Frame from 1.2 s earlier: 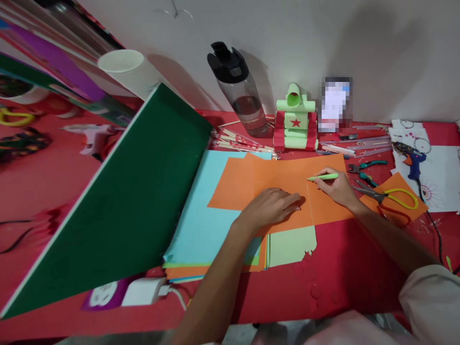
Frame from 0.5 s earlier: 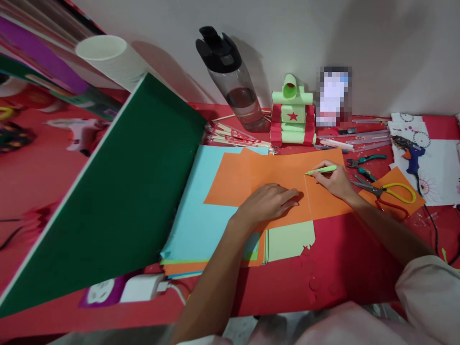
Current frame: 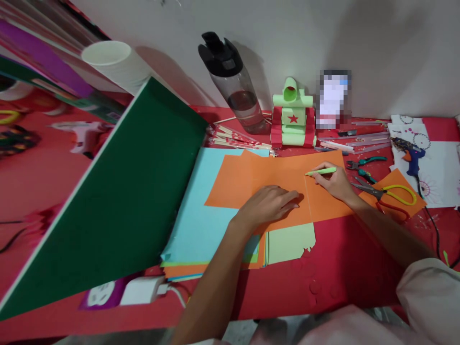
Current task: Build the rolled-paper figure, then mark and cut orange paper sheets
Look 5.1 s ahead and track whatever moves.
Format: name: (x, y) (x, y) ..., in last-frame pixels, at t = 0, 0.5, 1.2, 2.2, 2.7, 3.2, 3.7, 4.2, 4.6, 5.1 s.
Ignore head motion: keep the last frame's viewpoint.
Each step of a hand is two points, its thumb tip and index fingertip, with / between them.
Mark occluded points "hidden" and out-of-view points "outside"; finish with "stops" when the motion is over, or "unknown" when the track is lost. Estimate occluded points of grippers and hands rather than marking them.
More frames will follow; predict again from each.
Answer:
light green pen: (321, 172) (322, 171) (322, 171) (326, 169) (374, 159) (328, 188) (322, 196) (321, 201) stops
large creased orange paper sheet: (302, 188) (302, 188) (302, 188) (302, 187) (309, 200) (309, 180) (309, 164) stops
left hand: (295, 203)/(296, 199) (295, 203)/(296, 200) (295, 202)/(295, 200) (289, 162)/(289, 156) (277, 184)/(268, 188) unknown
right hand: (312, 174)/(313, 173) (311, 174)/(313, 173) (311, 174)/(313, 174) (318, 170)/(319, 171) (360, 162)/(357, 163) (321, 195)/(317, 191) (312, 201)/(312, 200) (312, 205)/(313, 205) stops

